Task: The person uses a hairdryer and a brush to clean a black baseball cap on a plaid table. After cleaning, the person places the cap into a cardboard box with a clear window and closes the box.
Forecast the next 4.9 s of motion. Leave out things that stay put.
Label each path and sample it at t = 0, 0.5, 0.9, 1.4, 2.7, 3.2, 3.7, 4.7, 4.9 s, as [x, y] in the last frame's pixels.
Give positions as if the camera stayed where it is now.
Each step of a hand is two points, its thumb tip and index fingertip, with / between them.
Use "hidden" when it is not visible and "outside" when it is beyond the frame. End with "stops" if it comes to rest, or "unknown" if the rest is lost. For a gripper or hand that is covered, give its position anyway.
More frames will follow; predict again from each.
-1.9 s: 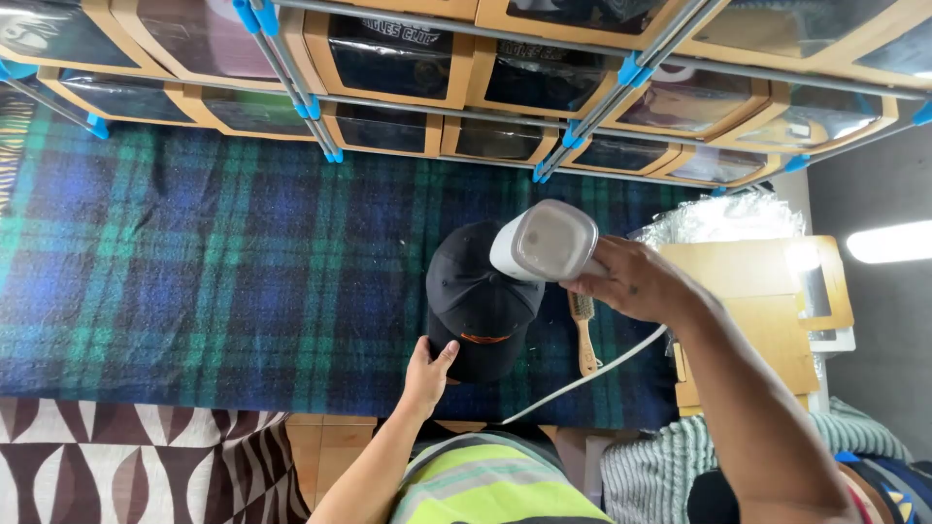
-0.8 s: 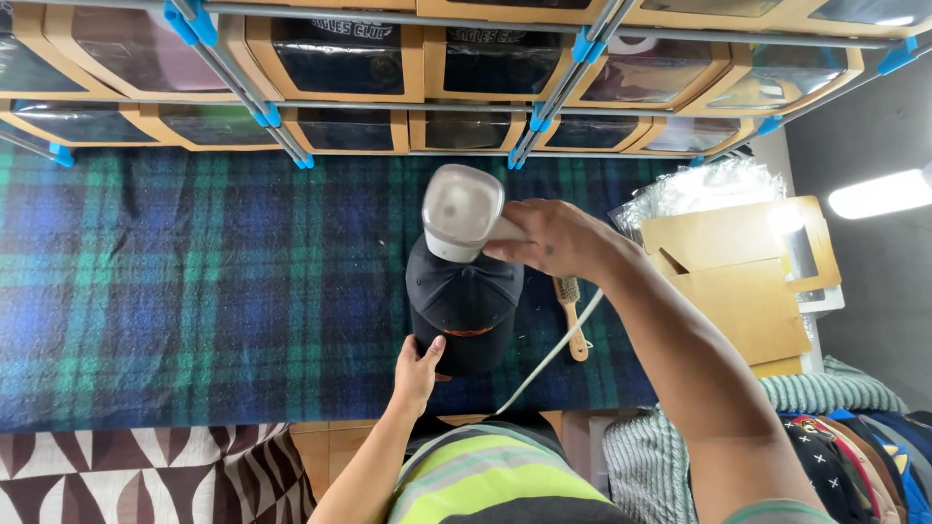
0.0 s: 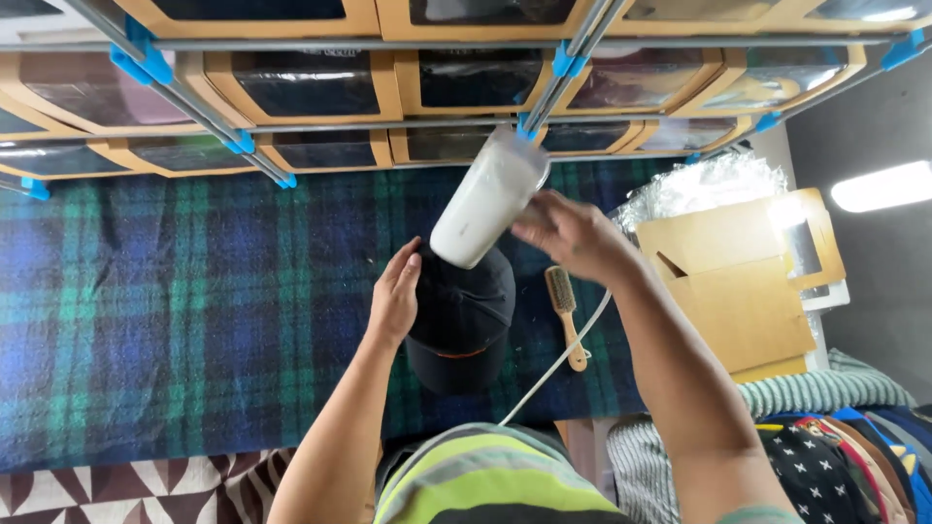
white handheld steamer (hairdryer-like): [492, 199] [570, 267] [559, 234] [583, 301] [573, 314] [577, 311] [537, 207] [525, 273] [496, 248]
left hand: [418, 257]/[420, 238] [422, 250]/[427, 239] [423, 261]/[417, 243] [423, 267]/[421, 242] [423, 264]/[421, 244] [427, 261]/[422, 239] [466, 244]/[460, 237] [471, 326]/[458, 295] [473, 327]/[463, 300]
right hand: [507, 235]/[521, 220] [587, 276]/[580, 285] [580, 257]/[578, 256] [592, 333]/[595, 312] [584, 334]/[566, 345] [591, 334]/[578, 337] [560, 219]/[560, 230] [535, 311]/[548, 298] [495, 292]/[525, 279]

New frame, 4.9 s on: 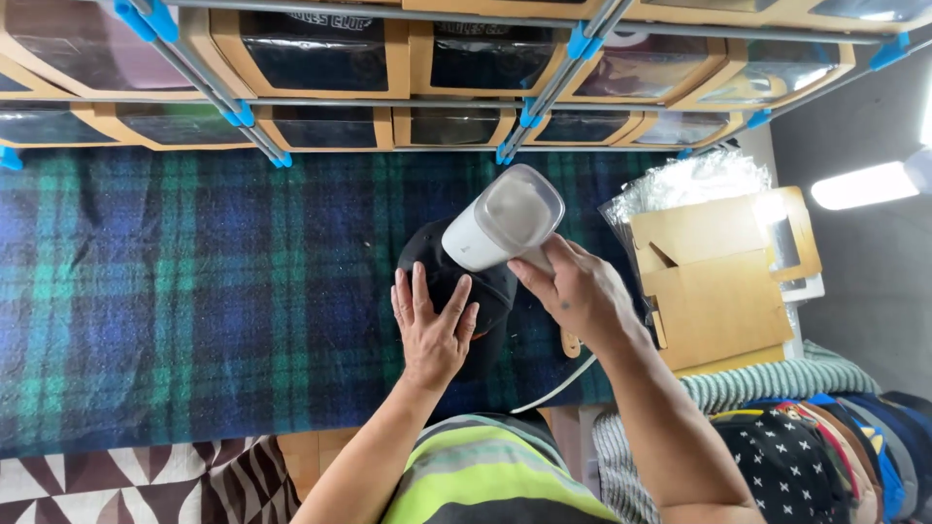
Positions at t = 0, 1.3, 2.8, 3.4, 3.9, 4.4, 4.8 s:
white handheld steamer (hairdryer-like): [507, 221] [566, 228] [599, 296] [355, 270] [424, 238] [458, 223] [493, 220]
left hand: [476, 305]/[467, 277] [484, 299]/[484, 271] [479, 314]/[480, 287] [381, 319]/[368, 306] [423, 281]/[399, 263] [436, 263]/[414, 234] [466, 258]/[446, 232]
right hand: [507, 265]/[535, 253] [580, 240]/[573, 253] [615, 320]/[603, 318] [444, 316]/[439, 297] [436, 299]/[463, 231] [439, 306]/[488, 223] [439, 300]/[502, 226]

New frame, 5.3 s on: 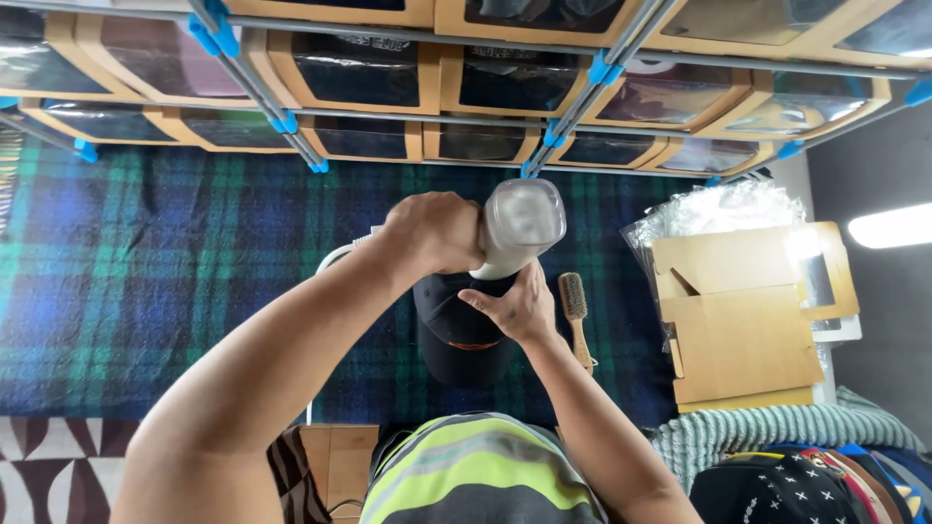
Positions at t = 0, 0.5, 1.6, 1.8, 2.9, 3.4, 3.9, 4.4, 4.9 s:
white handheld steamer (hairdryer-like): [518, 229] [465, 231] [414, 186] [374, 229] [437, 237] [503, 231] [497, 232] [510, 174] [422, 232]
left hand: [481, 256]/[466, 241] [440, 270]/[421, 228] [400, 208]/[385, 211] [367, 255]/[361, 261] [425, 274]/[391, 259] [461, 259]/[450, 234] [457, 261]/[448, 238] [491, 186]/[475, 174] [413, 272]/[392, 246]
right hand: [459, 300]/[526, 239] [451, 302]/[506, 236] [473, 296]/[515, 249] [477, 287]/[511, 240] [488, 283]/[514, 243] [461, 311]/[526, 256] [461, 313]/[528, 262] [461, 312]/[528, 262] [468, 293]/[495, 237]

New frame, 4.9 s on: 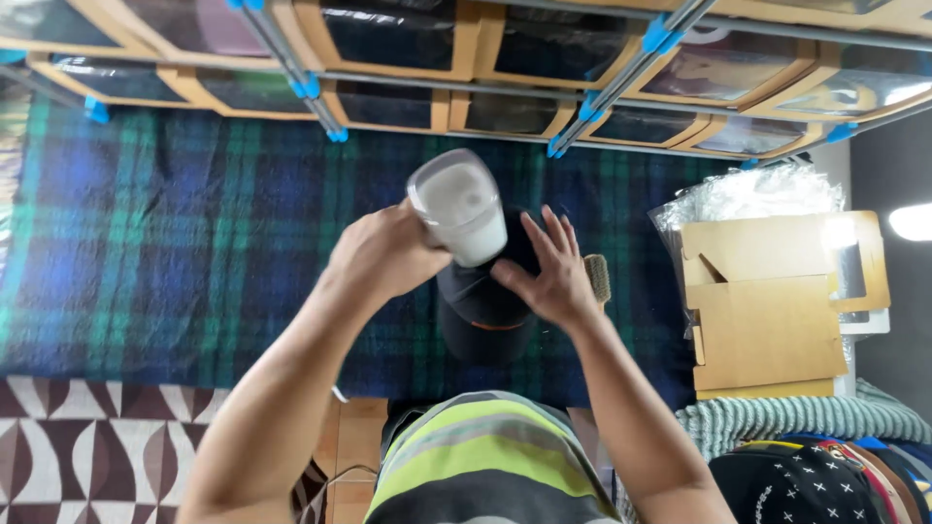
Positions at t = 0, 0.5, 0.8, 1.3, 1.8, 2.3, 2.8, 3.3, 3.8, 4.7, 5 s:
white handheld steamer (hairdryer-like): [457, 208] [396, 316] [380, 275] [444, 367] [448, 355] [437, 380] [390, 341] [499, 364] [576, 371] [557, 327] [582, 326]
left hand: [448, 250]/[424, 222] [409, 341]/[385, 321] [394, 297]/[392, 297] [449, 373]/[417, 347] [455, 365]/[431, 340] [446, 368]/[416, 358] [409, 353]/[395, 346] [516, 423]/[482, 365] [516, 234]/[512, 201] [535, 231]/[516, 210] [538, 231]/[514, 211]
right hand: [496, 273]/[528, 216] [504, 229]/[504, 201] [508, 224]/[504, 198] [496, 235]/[488, 210] [497, 231]/[488, 206] [499, 230]/[490, 205] [501, 230]/[493, 205] [489, 419]/[496, 369] [559, 414]/[570, 395] [552, 376]/[536, 374] [577, 346]/[578, 345]

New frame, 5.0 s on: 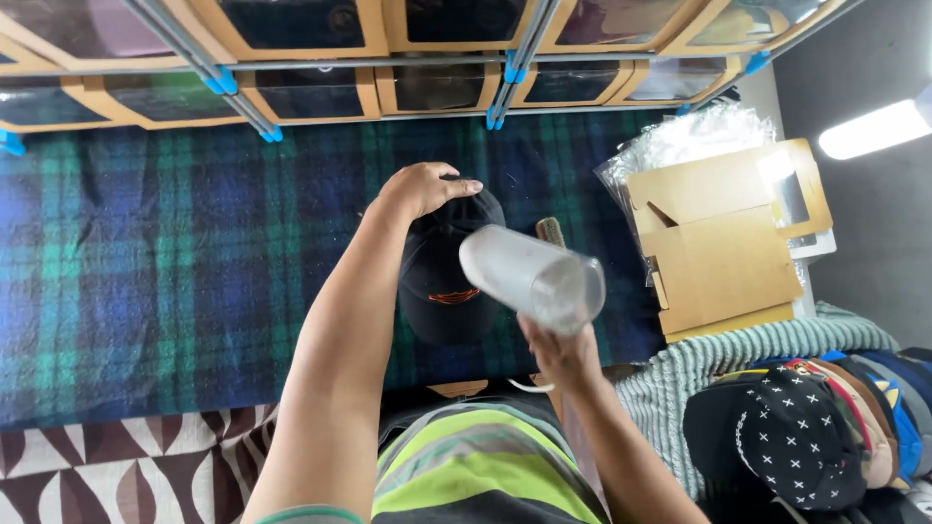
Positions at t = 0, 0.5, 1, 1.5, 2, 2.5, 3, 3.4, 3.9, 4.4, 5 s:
white handheld steamer (hairdryer-like): [533, 279] [560, 301] [558, 274] [534, 335] [448, 357] [393, 336] [553, 299] [491, 355] [405, 336] [566, 322] [524, 235]
left hand: [476, 193]/[454, 180] [476, 188]/[451, 178] [475, 172]/[447, 166] [413, 320]/[415, 314] [395, 318]/[416, 319] [387, 317]/[420, 318] [411, 321]/[416, 322] [415, 322]/[420, 325] [418, 330]/[423, 322] [387, 309]/[386, 304] [459, 175]/[457, 181]
right hand: [530, 299]/[533, 300] [555, 323]/[550, 332] [557, 287]/[553, 301] [527, 356]/[543, 386] [474, 397]/[477, 358] [421, 368]/[434, 331] [561, 330]/[577, 303] [518, 395]/[515, 365] [430, 368]/[444, 334] [560, 360]/[572, 329] [520, 276]/[530, 274]

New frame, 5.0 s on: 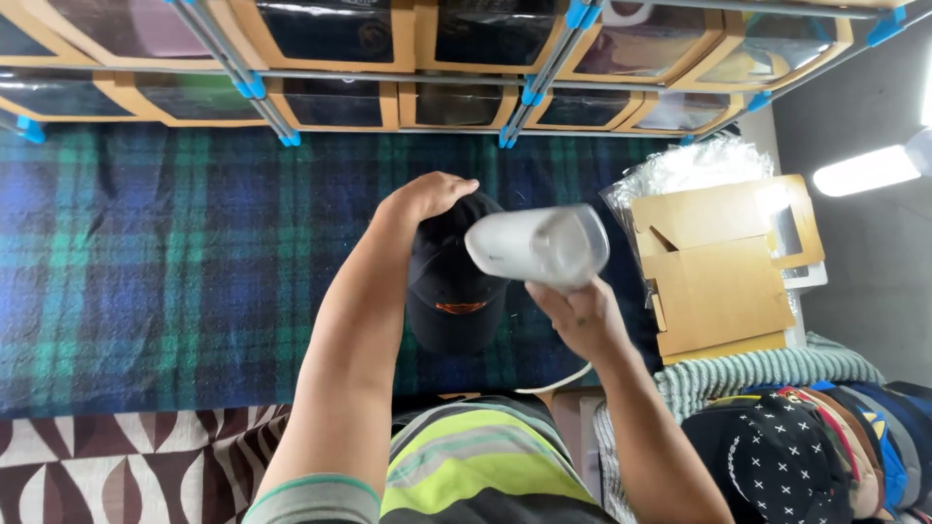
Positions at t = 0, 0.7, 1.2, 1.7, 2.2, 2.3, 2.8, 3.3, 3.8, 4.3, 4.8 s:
white handheld steamer (hairdryer-like): [539, 247] [576, 281] [571, 282] [559, 258] [594, 285] [524, 263] [406, 193] [482, 176] [512, 176] [425, 181] [440, 180]
left hand: [475, 187]/[470, 192] [475, 173]/[453, 184] [466, 176]/[454, 188] [464, 178]/[457, 187] [516, 313]/[519, 288] [518, 349]/[506, 288] [409, 241]/[383, 217] [455, 205]/[438, 187] [469, 199]/[460, 186] [407, 217]/[383, 208] [403, 215]/[392, 202]
right hand: [533, 287]/[542, 285] [574, 302]/[567, 311] [566, 297]/[551, 308] [556, 269]/[549, 288] [554, 339]/[536, 345] [505, 312]/[493, 312] [447, 250]/[484, 202] [444, 255]/[505, 203] [446, 250]/[512, 212] [446, 256]/[511, 206] [444, 255]/[511, 197]

